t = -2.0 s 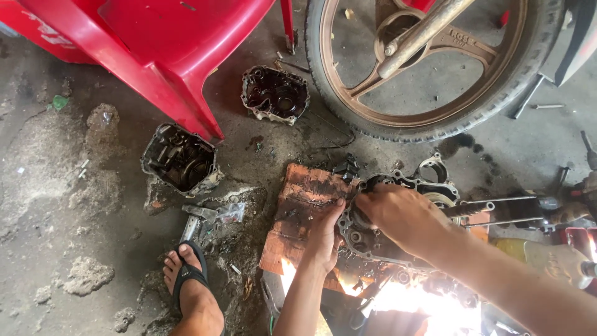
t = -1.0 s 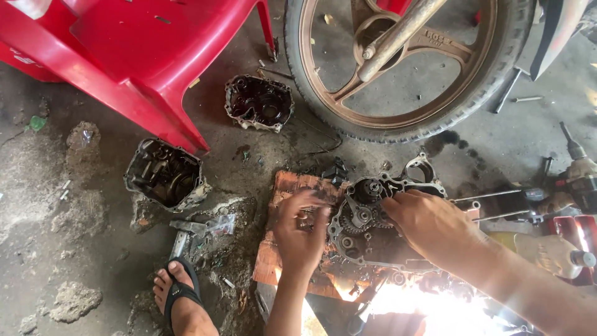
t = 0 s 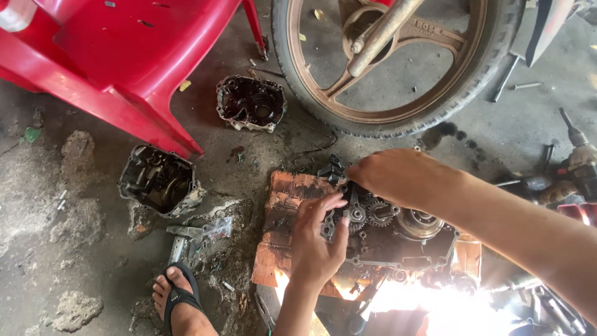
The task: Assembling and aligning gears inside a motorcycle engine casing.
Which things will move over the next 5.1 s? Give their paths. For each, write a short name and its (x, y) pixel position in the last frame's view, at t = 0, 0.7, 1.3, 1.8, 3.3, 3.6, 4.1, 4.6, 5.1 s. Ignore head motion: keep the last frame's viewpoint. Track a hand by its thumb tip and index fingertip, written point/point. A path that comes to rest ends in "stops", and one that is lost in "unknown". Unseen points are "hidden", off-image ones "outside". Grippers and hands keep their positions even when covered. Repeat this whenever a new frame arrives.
metal shift fork: (355, 207) (362, 201) (344, 197) (347, 172) hidden hidden hidden hidden hidden
left hand: (347, 217)/(341, 194) (360, 212)/(355, 192) (354, 204)/(346, 186) (347, 181)/(349, 172) (384, 196)/(399, 181) (373, 187)/(389, 174) (346, 164)/(382, 159) (369, 177)/(398, 170) (365, 175)/(382, 163)
right hand: (382, 180)/(367, 178) (375, 177)/(374, 180) (370, 178)/(369, 180) (375, 178)/(377, 191) (501, 286)/(500, 276) (468, 285)/(472, 280) (454, 287)/(461, 283) (453, 289)/(460, 284) (447, 290)/(454, 285)

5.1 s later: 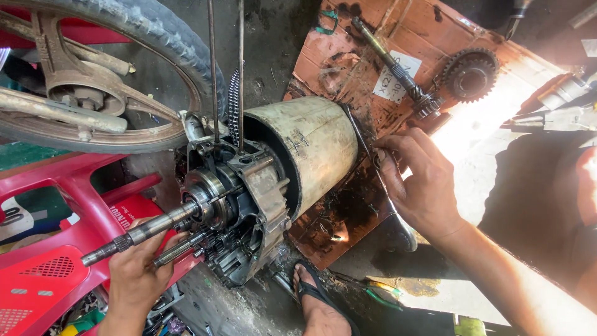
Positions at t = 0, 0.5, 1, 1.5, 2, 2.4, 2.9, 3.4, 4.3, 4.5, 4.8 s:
small steel gear: hidden hidden hidden hidden (193, 268) (187, 271) (179, 275) (172, 279) (177, 318) stops
large steel gear: hidden hidden hidden hidden hidden hidden hidden (170, 282) (188, 308) (189, 305) (213, 288)
left hand: (179, 240)/(169, 225) (180, 243)/(177, 221) (177, 246)/(171, 227) (185, 252)/(176, 230) (188, 291)/(193, 248) (232, 250)/(205, 233) (222, 260)/(200, 240) (179, 289)/(156, 270) (178, 332)/(159, 307) (184, 331)/(160, 309) (181, 324)/(162, 305)
right hand: (385, 156)/(381, 144) (385, 158)/(382, 145) (375, 166)/(371, 154) outside/(115, 327) (227, 255)/(193, 225) (221, 246)/(194, 234) (213, 257)/(188, 240) (207, 253)/(184, 235) (185, 292)/(200, 275) (192, 293)/(200, 272) (202, 288)/(208, 268)

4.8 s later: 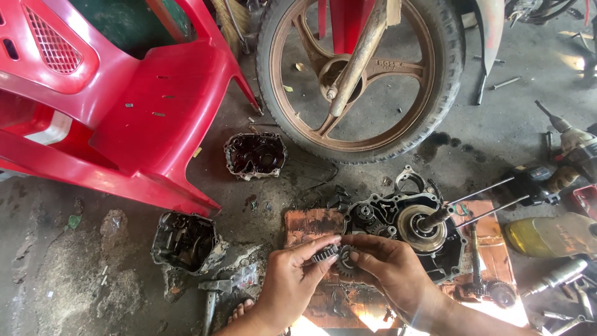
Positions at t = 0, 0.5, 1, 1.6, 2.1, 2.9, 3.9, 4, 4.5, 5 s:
small steel gear: (325, 254) (337, 241) (347, 238) (344, 241) (344, 240) (344, 237) (341, 239) (340, 240) (340, 240) (334, 236)
large steel gear: (349, 261) hidden hidden hidden (410, 274) (406, 279) (413, 285) (414, 284) (409, 280) (432, 275)
left hand: (331, 265)/(337, 237) (349, 243)/(352, 229) (362, 245)/(363, 227) (356, 246)/(360, 227) (351, 246)/(359, 231) (359, 250)/(359, 231) (361, 256)/(357, 234) (359, 257)/(355, 235) (362, 256)/(359, 235) (361, 246)/(348, 230)
right hand: (356, 256)/(343, 242) (385, 249)/(376, 243) (396, 248)/(388, 249) (398, 249)/(390, 250) (407, 245)/(403, 252) (400, 250)/(403, 261) (404, 264)/(402, 269) (404, 261)/(401, 268) (398, 256)/(391, 261) (426, 249)/(417, 252)

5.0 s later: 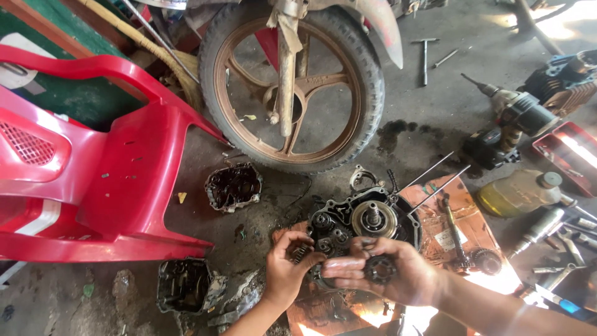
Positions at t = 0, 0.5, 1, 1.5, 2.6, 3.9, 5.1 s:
small steel gear: (298, 252) (309, 260) (320, 249) (320, 251) (318, 249) (312, 247) (317, 244)
large steel gear: (381, 270) (405, 278) (408, 280) (404, 284) (395, 288) hidden (336, 235)
left hand: (323, 255)/(312, 242) (332, 263)/(320, 239) (325, 255)/(320, 239) (321, 256)/(323, 241) (319, 252)/(322, 241) (327, 283)/(315, 272) (313, 248)/(310, 230)
right hand: (371, 246)/(364, 251) (400, 261)/(399, 262) (402, 266)/(400, 266) (398, 269)/(397, 269) (389, 271)/(379, 269) (358, 258)/(351, 257) (345, 262)/(354, 260)

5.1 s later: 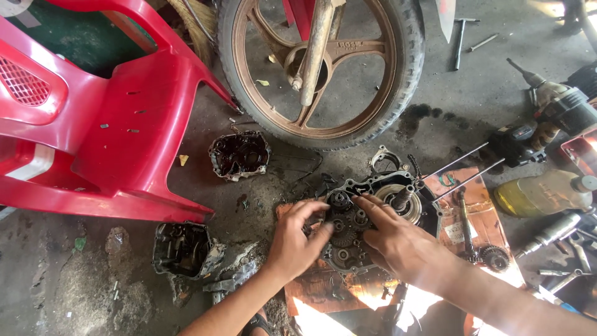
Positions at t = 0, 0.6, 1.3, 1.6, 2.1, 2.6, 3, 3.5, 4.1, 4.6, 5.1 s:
small steel gear: (337, 225) (336, 225) (340, 225) (337, 227) (335, 224) (302, 218) (305, 218) (308, 222) (296, 220) (305, 222) (316, 224)
metal shift fork: hidden hidden hidden hidden hidden (309, 201) (313, 202) (315, 206) (303, 202) (316, 210) (331, 219)
left hand: (334, 229)/(330, 209) (338, 238)/(331, 210) (328, 236)/(333, 209) (322, 231)/(334, 212) (343, 235)/(336, 205) (299, 198)/(316, 193) (298, 205)/(316, 197) (303, 210)/(318, 199) (286, 209)/(302, 197) (329, 234)/(323, 200) (323, 235)/(323, 224)
right hand: (368, 248)/(376, 247) (368, 243)/(370, 236) (371, 241)/(371, 235) (373, 241)/(367, 232) (369, 231)/(365, 224) (355, 227)/(347, 224) (353, 236)/(344, 232) (350, 221)/(331, 209) (354, 230)/(341, 226) (329, 227)/(315, 225) (338, 228)/(324, 220)

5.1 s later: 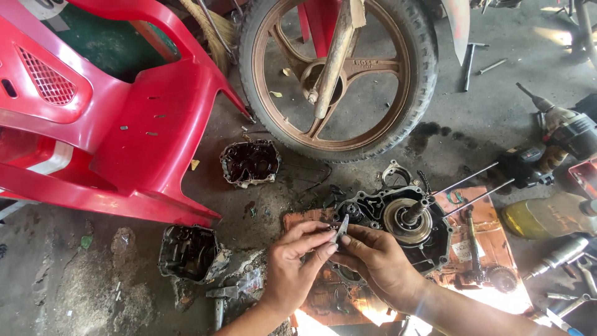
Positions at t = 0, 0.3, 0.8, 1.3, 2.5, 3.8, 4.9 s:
left hand: (333, 246)/(333, 235) (329, 242)/(329, 234) (337, 254)/(334, 237) (343, 241)/(341, 228) (346, 242)/(340, 227) (329, 227)/(331, 209) (345, 213)/(352, 195)
right hand: (347, 240)/(333, 232) (344, 241)/(332, 232) (349, 253)/(334, 231) (363, 250)/(356, 220) (376, 241)/(362, 240) (364, 225)/(368, 225) (446, 292)/(442, 282)

